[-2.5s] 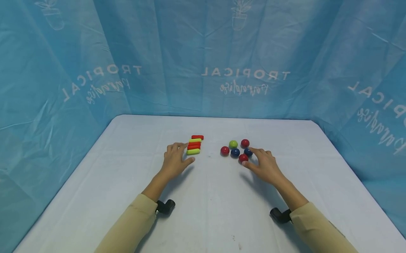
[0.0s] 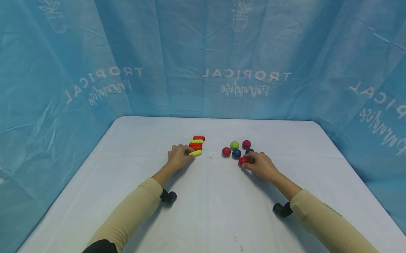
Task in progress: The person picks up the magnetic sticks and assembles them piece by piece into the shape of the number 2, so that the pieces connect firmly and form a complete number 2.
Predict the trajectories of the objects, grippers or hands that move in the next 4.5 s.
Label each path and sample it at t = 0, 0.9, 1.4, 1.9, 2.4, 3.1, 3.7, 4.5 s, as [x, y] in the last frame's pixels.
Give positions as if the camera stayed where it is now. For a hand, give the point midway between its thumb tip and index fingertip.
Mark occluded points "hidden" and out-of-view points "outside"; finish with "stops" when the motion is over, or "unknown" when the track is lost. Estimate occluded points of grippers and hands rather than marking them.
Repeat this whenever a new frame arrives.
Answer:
yellow-green magnetic stick: [195, 153] [199, 164] [213, 178] [218, 181] stops
red magnetic ball: [243, 162] [243, 166] [238, 177] [234, 182] stops
left hand: [190, 154] [193, 165] [207, 178] [213, 181] [214, 182] [212, 163] [219, 150] [222, 151]
right hand: [238, 161] [238, 167] [233, 177] [229, 181] stops

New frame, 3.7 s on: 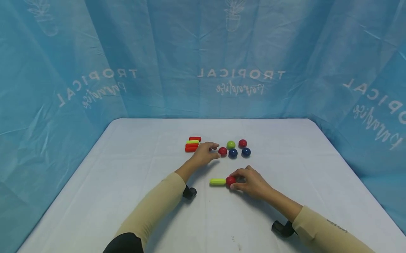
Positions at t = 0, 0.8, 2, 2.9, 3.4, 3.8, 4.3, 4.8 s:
red magnetic ball: [223, 152] [222, 152] [203, 174] [203, 181] stops
left hand: [215, 150] [219, 151] [200, 173] [200, 181] stops
right hand: [225, 182] [226, 182] [226, 182] [225, 182] [225, 182] [218, 169] [201, 151] [193, 147]

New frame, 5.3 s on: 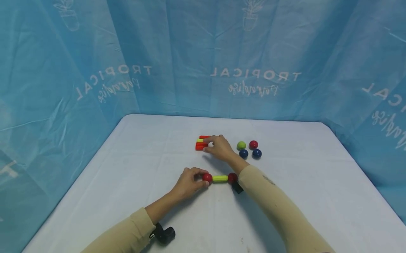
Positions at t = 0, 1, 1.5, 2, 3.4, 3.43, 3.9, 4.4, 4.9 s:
red magnetic stick: [202, 148] [202, 149] [207, 148] [239, 162] [243, 188] [243, 188] [240, 190] [237, 192] [237, 192]
right hand: [200, 147] [201, 150] [206, 149] [237, 164] [240, 191] [240, 191] [237, 192] [235, 194] [235, 195]

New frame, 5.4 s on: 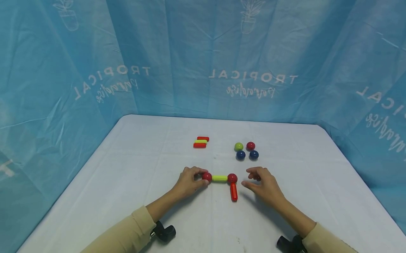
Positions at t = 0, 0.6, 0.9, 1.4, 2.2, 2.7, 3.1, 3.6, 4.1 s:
dark blue magnetic ball: [254, 155] [254, 155] [254, 155] [254, 155] [251, 184] [241, 205] [238, 205] [236, 205] [236, 202]
right hand: [240, 177] [250, 152] [250, 151] [249, 155] [245, 184] [235, 204] [231, 205] [229, 205] [230, 201]

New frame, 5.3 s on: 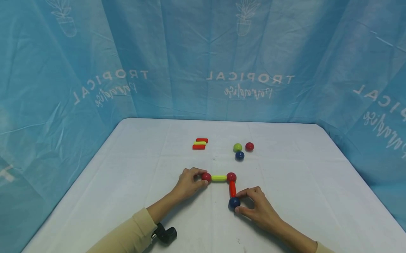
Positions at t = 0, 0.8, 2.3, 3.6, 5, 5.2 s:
red magnetic stick: [199, 147] [199, 147] [199, 147] [207, 194] [221, 202] [221, 202]
left hand: [203, 177] [203, 174] [195, 147] [204, 193] [218, 200] [218, 190]

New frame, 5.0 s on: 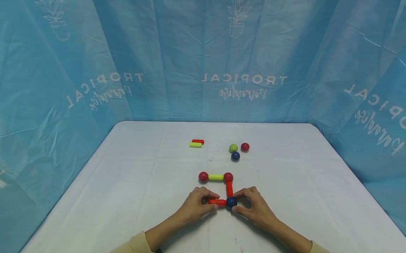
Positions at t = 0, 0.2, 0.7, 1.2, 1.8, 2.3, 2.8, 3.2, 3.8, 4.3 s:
dark blue magnetic ball: [235, 156] [235, 156] [235, 156] [235, 156] [237, 156] [222, 150] [196, 175] [198, 196] [204, 203] [204, 203]
left hand: [214, 201] [214, 191] [223, 158] [229, 153] [231, 154] [217, 150] [192, 175] [193, 195] [198, 201] [198, 202]

